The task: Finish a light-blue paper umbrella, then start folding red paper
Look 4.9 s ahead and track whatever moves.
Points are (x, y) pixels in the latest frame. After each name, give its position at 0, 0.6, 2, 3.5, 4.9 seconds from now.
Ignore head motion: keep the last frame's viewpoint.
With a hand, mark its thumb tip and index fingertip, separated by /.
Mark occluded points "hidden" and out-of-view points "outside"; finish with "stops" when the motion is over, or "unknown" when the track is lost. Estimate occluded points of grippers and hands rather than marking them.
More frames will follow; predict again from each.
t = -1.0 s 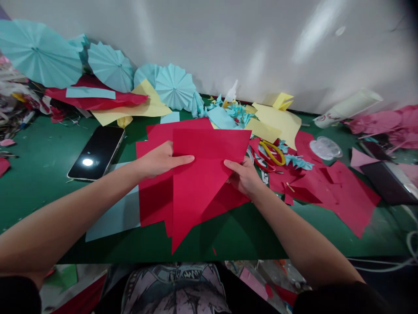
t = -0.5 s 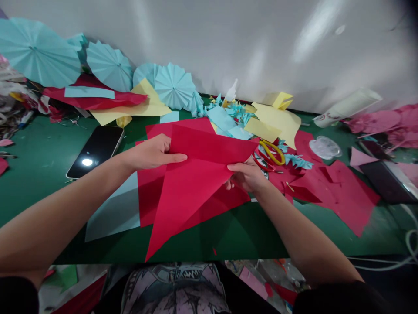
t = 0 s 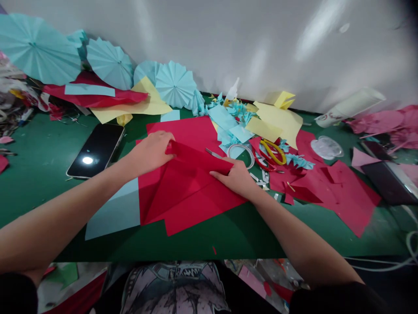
red triangular paper sheet: (183, 176) (183, 185) (185, 182) (190, 181) (190, 186)
left hand: (175, 153)/(171, 145) (209, 214)/(210, 182) (195, 217)/(200, 189) (166, 208)/(189, 200) (190, 196)/(193, 186)
right hand: (212, 170)/(213, 158) (214, 166)/(215, 165) (227, 181)/(222, 177) (211, 176)/(219, 157) (219, 168)/(201, 148)

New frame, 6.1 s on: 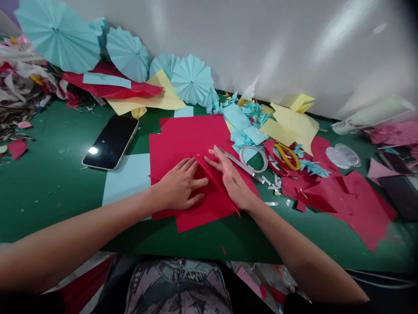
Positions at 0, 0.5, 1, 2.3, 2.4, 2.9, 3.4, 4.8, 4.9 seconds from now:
left hand: (204, 194)/(205, 184) (204, 195)/(205, 181) (204, 195)/(207, 180) (205, 197)/(206, 178) (205, 197)/(206, 178) (205, 196)/(206, 177) (203, 197)/(198, 185) (205, 198)/(205, 173) (205, 198)/(205, 173)
right hand: (227, 173)/(214, 146) (209, 180)/(206, 148) (199, 180)/(200, 149) (223, 162)/(224, 143) (224, 158)/(224, 143) (225, 164)/(219, 144) (201, 193)/(204, 153) (215, 196)/(219, 159) (220, 190)/(224, 156)

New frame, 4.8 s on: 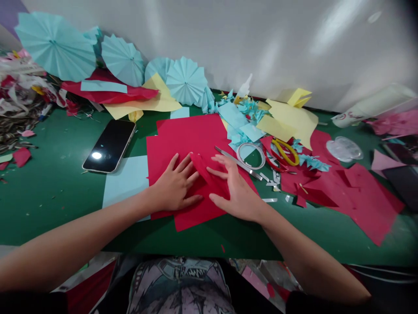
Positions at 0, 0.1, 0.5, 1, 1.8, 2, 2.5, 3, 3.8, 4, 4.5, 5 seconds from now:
red triangular paper sheet: (198, 183) (199, 182) (201, 181) (200, 181) (196, 178) (194, 178) (193, 174) (193, 177) (194, 174) (194, 174) (193, 178) (195, 174)
left hand: (203, 196)/(203, 172) (203, 196)/(203, 172) (201, 195)/(207, 178) (202, 195)/(203, 181) (199, 189)/(199, 169) (197, 187)/(199, 169) (199, 188)/(203, 169) (199, 191)/(196, 175) (200, 193)/(207, 173) (201, 193)/(202, 173) (199, 193)/(196, 175) (201, 193)/(208, 175)
right hand: (211, 194)/(214, 157) (216, 188)/(218, 154) (230, 175)/(227, 153) (224, 171)/(222, 154) (227, 186)/(220, 162) (216, 191)/(221, 163) (220, 174)/(220, 161) (219, 188)/(204, 176) (221, 178)/(222, 164) (221, 181)/(219, 167) (225, 189)/(208, 181) (224, 181)/(228, 169)

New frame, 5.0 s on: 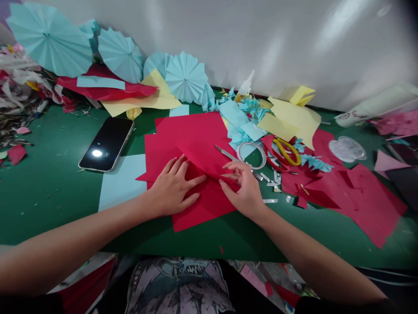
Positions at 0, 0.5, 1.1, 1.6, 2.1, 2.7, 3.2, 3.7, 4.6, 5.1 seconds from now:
left hand: (199, 193)/(207, 175) (199, 193)/(196, 180) (200, 195)/(210, 180) (203, 201)/(215, 182) (203, 202)/(206, 185) (204, 202)/(203, 181) (203, 204)/(203, 184) (191, 201)/(196, 187) (191, 203)/(187, 180) (191, 204)/(187, 176)
right hand: (224, 181)/(227, 169) (222, 190)/(217, 181) (226, 184)/(229, 174) (226, 184)/(230, 175) (223, 194)/(213, 188) (214, 207)/(214, 199) (225, 194)/(220, 188) (218, 205)/(211, 192) (209, 200)/(205, 178) (202, 182)/(199, 163)

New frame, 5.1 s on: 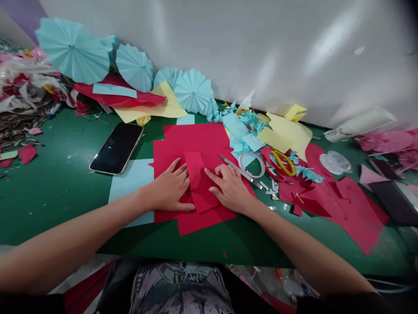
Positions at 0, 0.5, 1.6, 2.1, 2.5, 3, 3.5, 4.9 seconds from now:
red triangular paper sheet: (195, 182) (195, 183) (196, 183) (203, 178) (208, 172) (203, 178) (197, 173) (197, 181)
left hand: (197, 209)/(192, 182) (195, 211)/(187, 176) (196, 210)/(190, 176) (196, 209)/(207, 174) (199, 192)/(198, 167) (187, 163)/(183, 165) (176, 151)/(177, 155) (188, 164)/(183, 169)
right hand: (208, 188)/(204, 169) (201, 169)/(199, 155) (219, 222)/(222, 213) (225, 189)/(225, 188) (235, 177)/(231, 174) (224, 187)/(226, 178) (250, 170)/(246, 167) (239, 174)/(235, 177)

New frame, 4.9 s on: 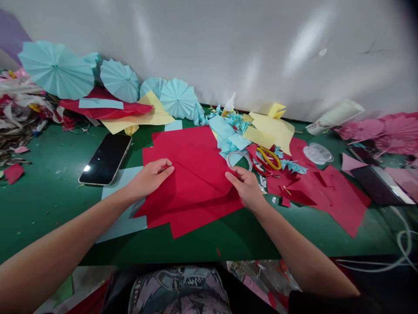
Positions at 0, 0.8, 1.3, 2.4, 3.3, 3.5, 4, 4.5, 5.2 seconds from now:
red triangular paper sheet: (186, 183) (195, 220) (196, 238) (169, 201) (189, 178) (189, 178) (193, 205) (178, 184) (174, 182)
silver craft knife: (227, 169) (227, 169) (227, 169) (227, 169) (227, 169) (227, 169) (227, 169) (227, 169) (216, 178)
left hand: (176, 168)/(171, 173) (193, 191)/(193, 195) (198, 198)/(192, 208) (192, 195)/(194, 199) (181, 197)/(184, 184) (190, 190)/(199, 179) (191, 190)/(187, 195) (190, 197)/(197, 176) (184, 193)/(182, 171)
right hand: (225, 173)/(222, 176) (202, 197)/(199, 202) (196, 205)/(204, 215) (201, 203)/(206, 215) (224, 181)/(214, 178) (222, 183)/(214, 185) (222, 181)/(211, 171) (231, 174)/(229, 169) (225, 181)/(223, 182)

